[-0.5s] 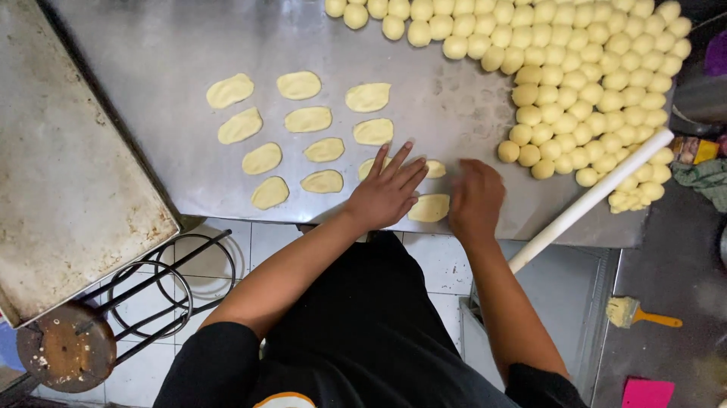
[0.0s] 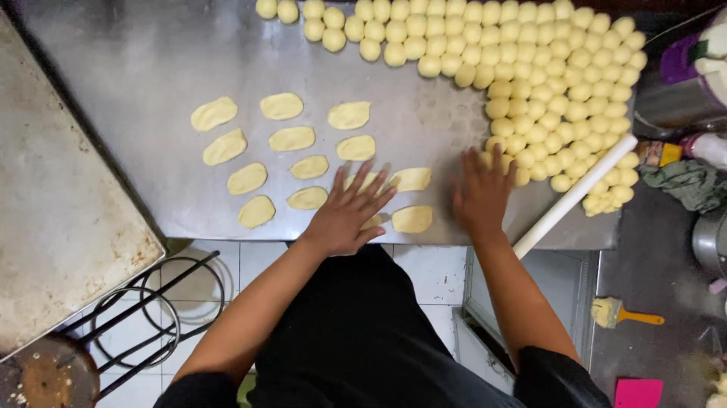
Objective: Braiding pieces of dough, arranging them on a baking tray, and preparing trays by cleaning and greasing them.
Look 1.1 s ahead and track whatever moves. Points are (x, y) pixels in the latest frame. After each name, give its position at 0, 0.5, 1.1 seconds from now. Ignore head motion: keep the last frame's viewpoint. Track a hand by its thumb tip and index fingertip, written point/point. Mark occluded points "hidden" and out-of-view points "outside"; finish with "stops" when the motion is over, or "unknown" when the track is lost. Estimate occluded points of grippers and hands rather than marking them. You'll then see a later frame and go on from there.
round yellow dough ball: (498, 108) (460, 114) hidden
left hand: (388, 231)/(397, 187) (354, 226)/(354, 194) (407, 183)/(410, 148)
right hand: (455, 179)/(460, 152) (455, 130)/(461, 106) (412, 166)/(412, 135)

